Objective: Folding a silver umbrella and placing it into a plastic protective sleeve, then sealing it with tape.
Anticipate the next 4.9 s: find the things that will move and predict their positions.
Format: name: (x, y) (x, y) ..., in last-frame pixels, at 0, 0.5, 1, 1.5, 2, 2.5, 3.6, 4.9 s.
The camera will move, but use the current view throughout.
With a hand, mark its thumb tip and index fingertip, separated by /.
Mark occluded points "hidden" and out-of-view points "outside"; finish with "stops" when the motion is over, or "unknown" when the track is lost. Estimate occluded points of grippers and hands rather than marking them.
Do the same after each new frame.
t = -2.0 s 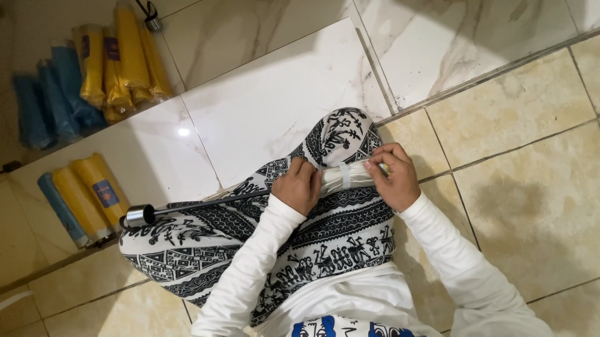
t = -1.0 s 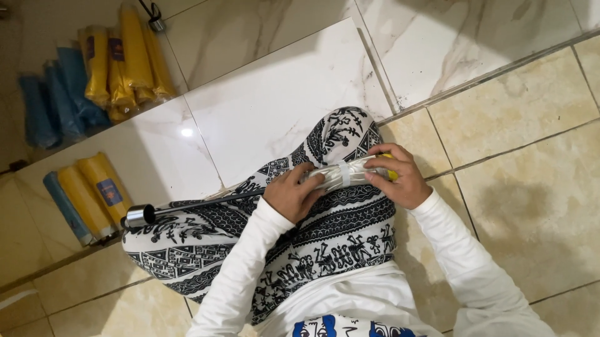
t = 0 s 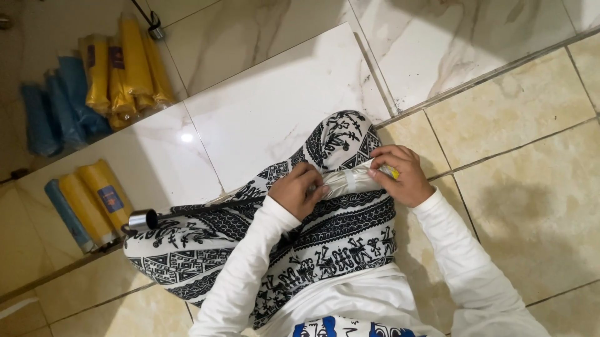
left hand: (328, 189)/(319, 187) (322, 183)/(315, 184) (323, 181)/(315, 182) (320, 179)/(313, 180) (332, 183)/(327, 181) (332, 179)/(327, 183) (327, 174)/(324, 173) (327, 193)/(324, 192)
right hand: (370, 174)/(372, 170) (370, 170)/(374, 169) (370, 165)/(373, 166) (367, 170)/(365, 163) (368, 173)/(370, 168) (368, 170)/(371, 169) (364, 172)/(367, 158) (371, 189)/(372, 184)

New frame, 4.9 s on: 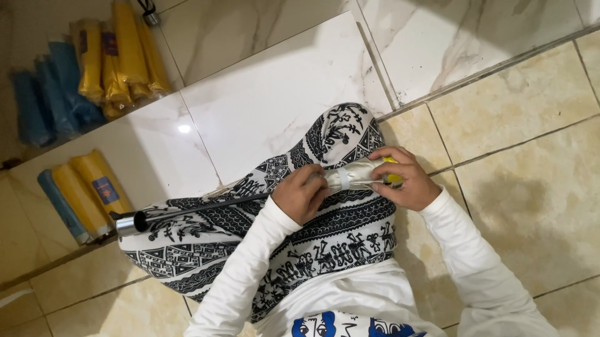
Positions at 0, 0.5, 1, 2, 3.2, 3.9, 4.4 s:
left hand: (327, 188)/(324, 187) (325, 185)/(320, 186) (323, 182)/(318, 184) (322, 178)/(316, 180) (316, 187)/(311, 181) (331, 182)/(329, 180) (336, 178)/(329, 180)
right hand: (372, 185)/(374, 180) (371, 177)/(375, 176) (371, 176)/(377, 175) (372, 172)/(376, 171) (366, 174)/(367, 170) (376, 172)/(382, 166) (381, 165)/(383, 167)

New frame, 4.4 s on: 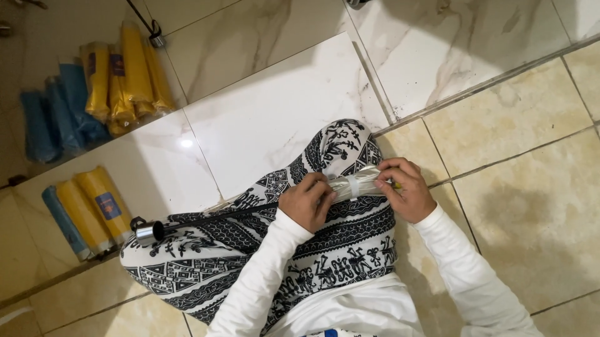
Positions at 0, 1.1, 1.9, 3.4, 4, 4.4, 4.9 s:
left hand: (334, 193)/(327, 195) (321, 193)/(317, 195) (326, 197)/(319, 196) (321, 198)/(313, 198) (319, 194)/(311, 197) (319, 190)/(313, 194) (323, 199)/(318, 192)
right hand: (378, 180)/(380, 182) (372, 173)/(375, 175) (369, 185)/(376, 183) (368, 192)/(372, 188) (367, 184)/(370, 184) (367, 181)/(369, 179) (365, 194)/(369, 192)

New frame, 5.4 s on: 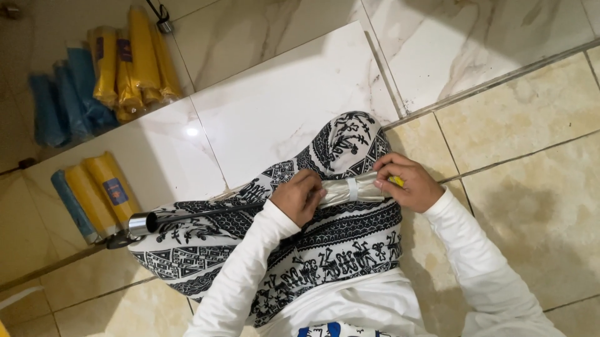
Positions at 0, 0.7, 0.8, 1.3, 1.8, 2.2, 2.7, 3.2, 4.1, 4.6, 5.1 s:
right hand: (378, 182)/(381, 183) (377, 175)/(380, 176) (376, 174)/(378, 173) (371, 184)/(374, 177) (368, 181)/(375, 181) (369, 179)/(374, 178) (370, 175)/(374, 177) (370, 176)/(374, 174) (369, 195)/(372, 185) (369, 179)/(374, 179) (367, 173)/(366, 167)

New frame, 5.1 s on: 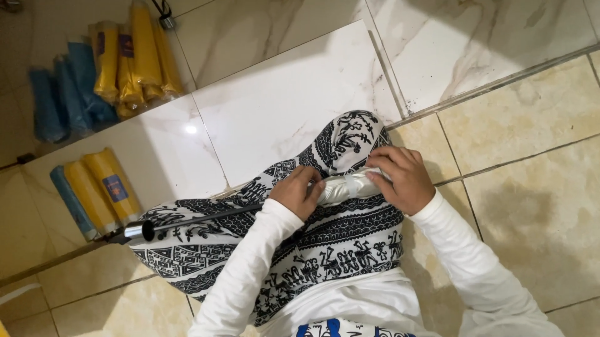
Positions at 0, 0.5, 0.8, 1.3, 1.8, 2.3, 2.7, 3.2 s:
left hand: (323, 186)/(319, 183) (330, 183)/(328, 181) (350, 201)/(337, 180) (335, 197)/(334, 187) (334, 196)/(329, 195) (332, 194)/(326, 194) (314, 189)/(311, 190) (331, 183)/(333, 176)
right hand: (370, 173)/(369, 167) (368, 175)/(374, 175) (372, 173)/(377, 173) (375, 188)/(375, 181) (374, 174)/(379, 171) (373, 194)/(373, 187) (380, 188)/(383, 188) (377, 191)/(381, 185)

